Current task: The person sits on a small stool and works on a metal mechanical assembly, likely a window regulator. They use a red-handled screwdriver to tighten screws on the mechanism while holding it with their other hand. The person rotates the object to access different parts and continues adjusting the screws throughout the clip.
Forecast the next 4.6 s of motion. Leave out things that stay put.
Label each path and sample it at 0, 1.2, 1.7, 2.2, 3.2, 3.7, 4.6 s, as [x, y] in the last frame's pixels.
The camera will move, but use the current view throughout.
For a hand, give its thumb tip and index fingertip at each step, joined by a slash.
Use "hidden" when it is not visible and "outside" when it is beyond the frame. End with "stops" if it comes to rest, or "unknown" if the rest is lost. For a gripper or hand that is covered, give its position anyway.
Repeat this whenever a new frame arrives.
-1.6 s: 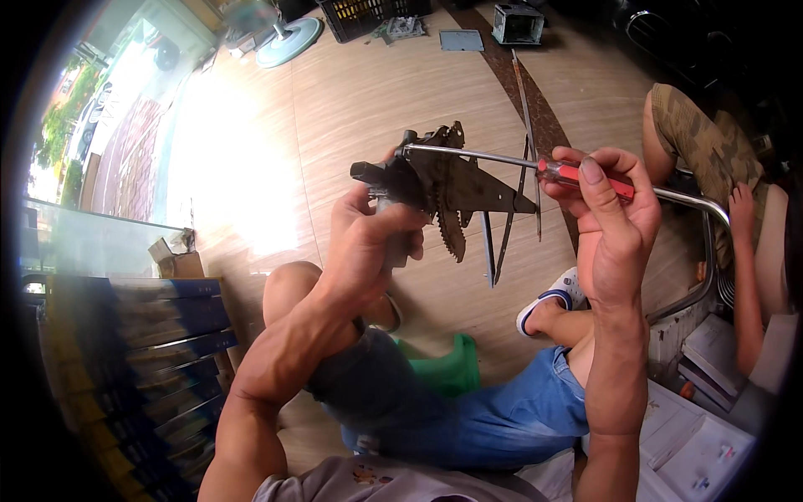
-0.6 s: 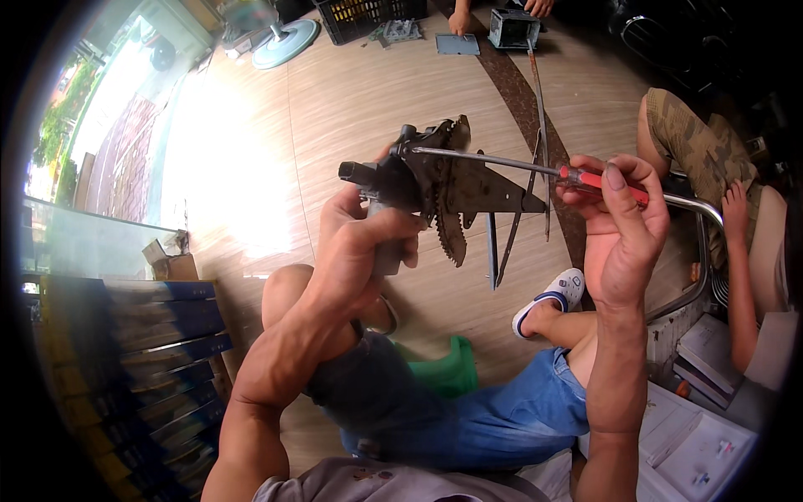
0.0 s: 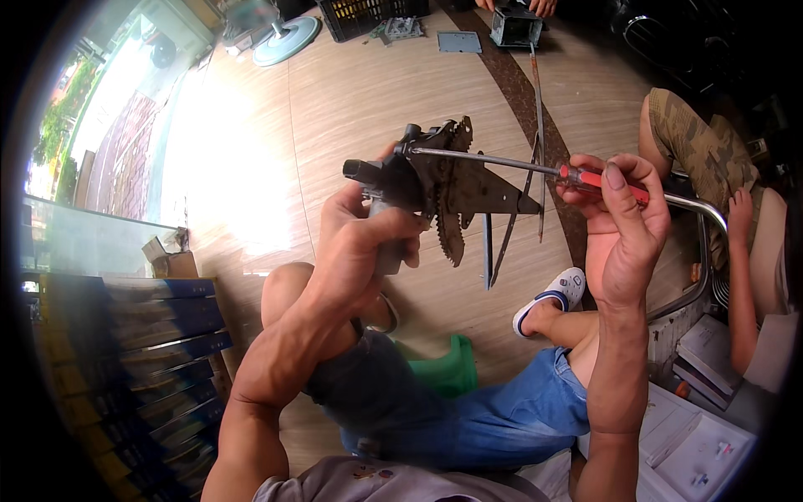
metal window regulator assembly: [442, 186] [440, 192] [443, 193] [441, 192] [444, 211] [438, 225] [448, 227]
red-handled screwdriver: [568, 176] [572, 186] [567, 186] [564, 183] [555, 200] [520, 236] [535, 258]
left hand: [419, 220]/[404, 156] [417, 219]/[406, 160] [420, 217]/[407, 162] [421, 218]/[408, 161] [425, 226]/[418, 176] [411, 230]/[412, 186] [419, 232]/[429, 186]
right hand: [617, 168]/[609, 156] [614, 178]/[599, 182] [610, 177]/[595, 179] [608, 175]/[592, 177] [594, 171]/[571, 202] [545, 218]/[530, 247] [534, 268]/[529, 258]

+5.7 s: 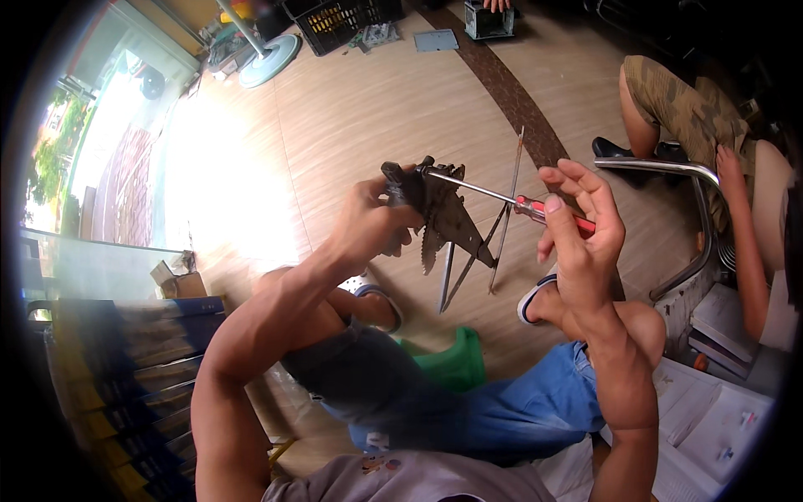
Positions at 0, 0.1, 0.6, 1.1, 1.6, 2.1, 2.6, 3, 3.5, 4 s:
metal window regulator assembly: [439, 211] [430, 209] [433, 204] [434, 204] [434, 203] [433, 204] [434, 202] [437, 194] [431, 199] [429, 187]
red-handled screwdriver: [526, 206] [517, 201] [519, 194] [522, 193] [521, 191] [522, 193] [519, 189] [524, 178] [518, 178] [505, 159]
left hand: [417, 213]/[416, 175] [409, 211]/[410, 172] [412, 204]/[415, 172] [415, 204]/[416, 170] [415, 202]/[416, 171] [414, 203]/[415, 170] [414, 198]/[417, 171] [422, 181]/[424, 174] [416, 190]/[418, 181] [407, 179]/[408, 176]
right hand: [564, 183]/[553, 168] [552, 186]/[543, 168] [555, 176]/[551, 163] [557, 173]/[554, 163] [556, 173]/[558, 159] [554, 176]/[555, 163] [552, 175]/[552, 163] [549, 169]/[554, 153] [550, 158]/[545, 154] [523, 144]/[519, 149]

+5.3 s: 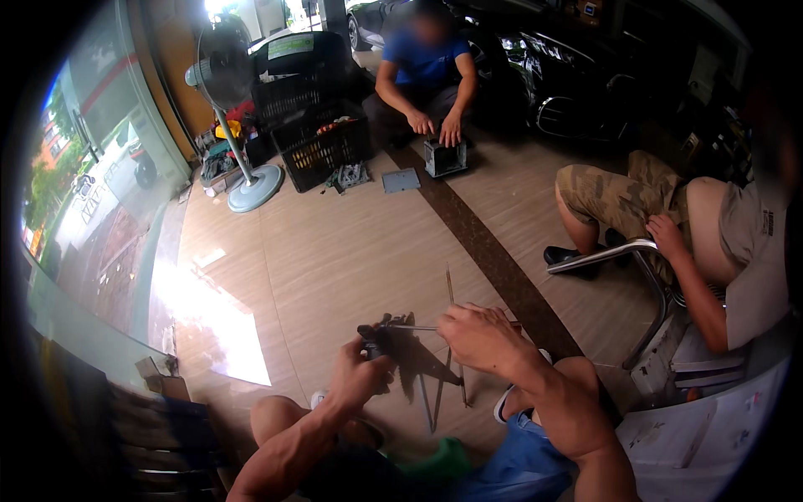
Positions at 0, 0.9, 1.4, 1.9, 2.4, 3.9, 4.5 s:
red-handled screwdriver: [437, 329] [467, 324] [504, 328] [506, 329] [501, 325] [495, 339] hidden
left hand: [391, 359]/[389, 340] [399, 351]/[400, 341] stops
right hand: [452, 332]/[450, 331] [442, 328]/[451, 326] [436, 322]/[444, 323] [432, 324]/[438, 323] [425, 326]/[430, 325] [413, 325]/[419, 325] [407, 314]/[411, 314]

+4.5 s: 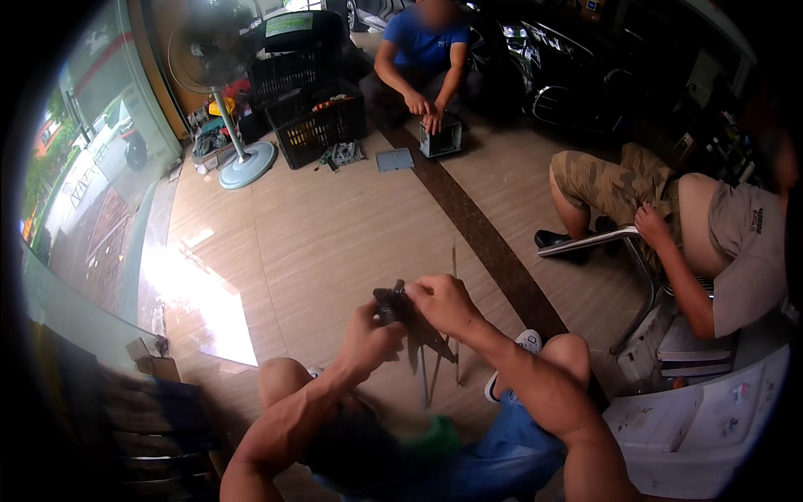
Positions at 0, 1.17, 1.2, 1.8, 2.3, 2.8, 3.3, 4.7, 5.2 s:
metal window regulator assembly: [412, 324] [413, 316] [413, 314] [411, 319] [411, 318] [414, 318] [415, 317] [411, 319] [396, 317]
red-handled screwdriver: hidden [449, 352] [449, 349] [448, 349] [445, 349] [449, 348] [451, 348] [445, 348] [474, 330]
left hand: [403, 326]/[401, 313] [405, 323]/[404, 310] [406, 323]/[404, 309] [405, 325]/[403, 314] [405, 325]/[404, 312] [406, 325]/[405, 314] [409, 325]/[406, 308] [403, 325]/[404, 313] [387, 317]/[385, 309]
right hand: [407, 285]/[410, 286] [412, 286]/[408, 299] [412, 284]/[409, 298] [411, 278]/[411, 295] [410, 280]/[411, 290] [414, 282]/[414, 297] [415, 282]/[415, 300] [410, 282]/[411, 289] [448, 272]/[450, 276]

